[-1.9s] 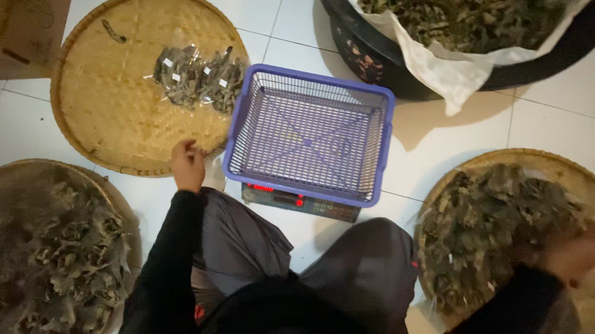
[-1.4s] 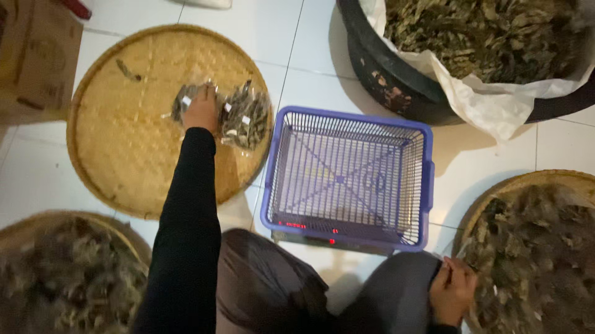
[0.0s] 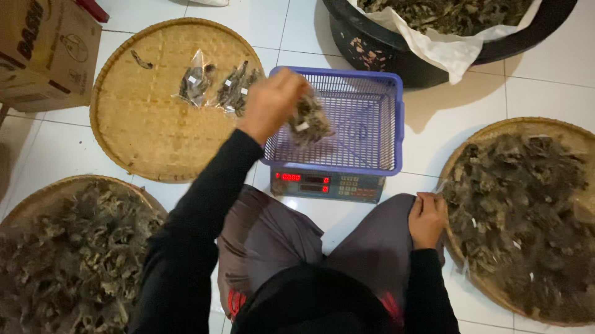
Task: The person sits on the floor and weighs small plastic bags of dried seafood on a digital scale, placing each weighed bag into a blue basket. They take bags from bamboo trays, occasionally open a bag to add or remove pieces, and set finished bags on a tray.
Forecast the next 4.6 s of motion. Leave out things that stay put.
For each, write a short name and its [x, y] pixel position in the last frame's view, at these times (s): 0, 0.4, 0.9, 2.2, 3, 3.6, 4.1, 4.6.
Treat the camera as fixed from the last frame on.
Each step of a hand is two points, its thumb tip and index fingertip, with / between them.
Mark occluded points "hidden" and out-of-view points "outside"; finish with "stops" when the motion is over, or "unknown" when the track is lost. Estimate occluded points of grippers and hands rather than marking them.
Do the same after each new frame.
small clear bag of dried seafood: [310, 121] [335, 148] [328, 152] stops
small dried seafood strip: hidden hidden hidden hidden hidden [355, 166] [391, 154] [346, 164]
left hand: [304, 91]/[300, 87] [339, 172]/[346, 163] [290, 160]/[284, 154] [230, 162]/[226, 160] stops
right hand: [419, 198]/[419, 195] [420, 199]/[419, 196] [422, 198]/[422, 194] [327, 172]/[331, 159] [341, 160]/[341, 158] [374, 169]/[373, 164] [407, 150]/[404, 143] [359, 163]/[357, 157]

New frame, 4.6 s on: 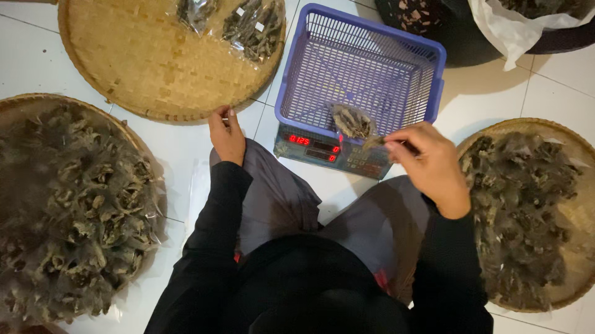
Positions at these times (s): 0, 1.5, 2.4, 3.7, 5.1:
small clear bag of dried seafood: [352, 122] [352, 122] [352, 122] [352, 122] [382, 133]
thick dried seafood piece: hidden hidden [364, 132] [345, 212] hidden
left hand: [233, 112]/[228, 108] [235, 111]/[232, 107] [235, 112]/[232, 107] [337, 220]/[335, 211] [239, 166]/[235, 161]
right hand: [390, 144]/[389, 137] [351, 135]/[356, 130] [378, 141]/[382, 140] [344, 235]/[348, 214] [425, 134]/[423, 131]

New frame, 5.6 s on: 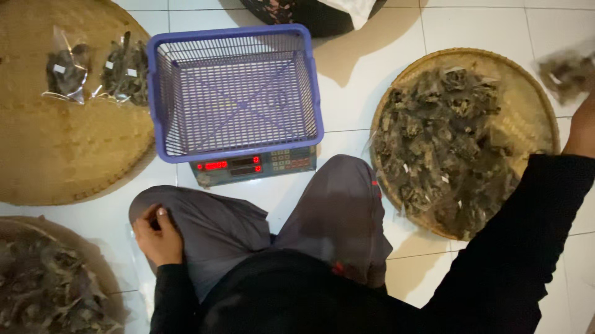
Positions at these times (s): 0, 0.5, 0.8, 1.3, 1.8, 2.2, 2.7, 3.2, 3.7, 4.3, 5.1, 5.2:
small clear bag of dried seafood: [137, 78] [137, 78] [137, 78] [145, 66] [140, 71] [173, 79] [233, 94] [246, 126] stops
long dried seafood strip: hidden hidden hidden hidden hidden hidden hidden hidden hidden hidden [253, 133] [264, 149]
left hand: [162, 210]/[158, 209] [154, 199]/[148, 197] [122, 146]/[114, 143] [150, 39]/[149, 17] [134, 54]/[128, 50] [66, 46]/[48, 50] [226, 78]/[226, 74] [282, 159]/[266, 136] [194, 144]/[178, 135] [134, 166]/[127, 164] [140, 166]/[131, 163] [140, 166]/[131, 163]
right hand: [574, 87]/[571, 88] [514, 146]/[510, 149] [520, 134]/[514, 137] [374, 175]/[375, 169] [365, 166]/[367, 161] [359, 160]/[360, 154] [357, 157]/[358, 152] [358, 158]/[357, 153] [365, 158]/[365, 154] [298, 148]/[298, 140] [262, 139]/[266, 134] [283, 150]/[287, 145]

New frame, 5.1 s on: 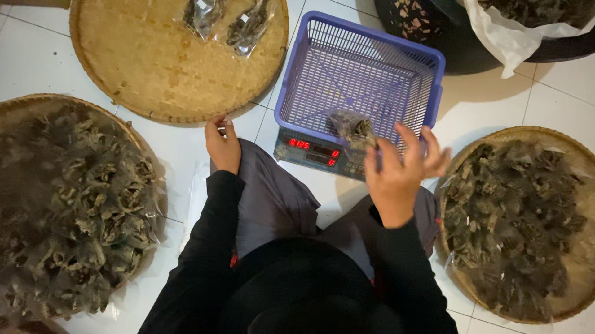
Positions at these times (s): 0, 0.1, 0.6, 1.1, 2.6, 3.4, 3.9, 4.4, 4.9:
small clear bag of dried seafood: [351, 128] [351, 128] [351, 128] [351, 128] outside hidden hidden hidden hidden
small clear bag of dried seafood: [247, 26] [247, 26] [247, 26] [247, 26] [247, 26] [247, 26] [247, 26] [230, 86] [210, 85]
long dried seafood strip: [366, 140] [378, 160] [479, 128] hidden hidden hidden hidden hidden hidden
left hand: [229, 122]/[223, 116] [230, 122]/[224, 116] [228, 121]/[222, 116] [232, 122]/[226, 117] [217, 127]/[212, 123] [249, 109]/[241, 95] [220, 118]/[221, 116] [256, 102]/[261, 88] [226, 94]/[226, 90]
right hand: [371, 149]/[379, 146] [396, 168]/[403, 165] [503, 130]/[512, 124] [394, 158]/[408, 134] outside unknown

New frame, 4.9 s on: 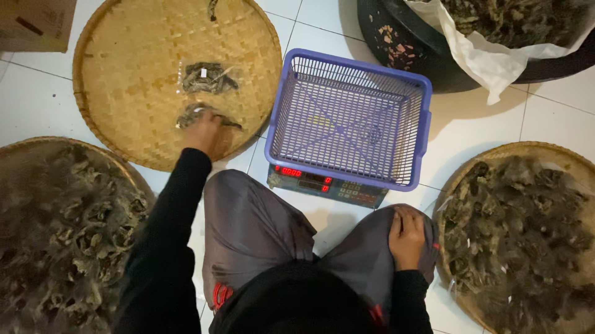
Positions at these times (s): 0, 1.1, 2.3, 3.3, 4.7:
small clear bag of dried seafood: [203, 117] [354, 144] [335, 160] stops
left hand: [220, 124]/[219, 120] [333, 133]/[340, 128] [206, 154]/[189, 143] [222, 159]/[210, 148] [225, 158]/[219, 153]
right hand: [398, 214]/[397, 207] [401, 214]/[400, 207] [406, 213]/[406, 207] [340, 192]/[341, 179] [346, 179]/[339, 166]

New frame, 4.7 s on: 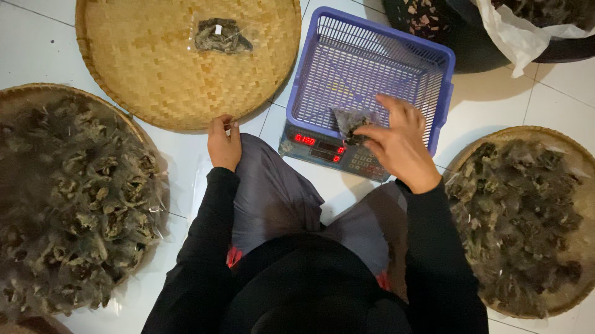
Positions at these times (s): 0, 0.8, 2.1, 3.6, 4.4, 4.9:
small clear bag of dried seafood: [352, 125] [352, 125] [353, 131] outside hidden hidden
thin dried seafood strip: [354, 135] [411, 139] hidden hidden hidden hidden
left hand: [235, 123]/[229, 118] [235, 122]/[230, 120] [231, 125]/[226, 122] [218, 123]/[211, 125] [233, 120]/[225, 117] [253, 57]/[260, 46]
right hand: [364, 146]/[358, 133] [427, 147]/[421, 138] [372, 144]/[375, 137] outside [584, 185]/[582, 186] [438, 201]/[442, 196]

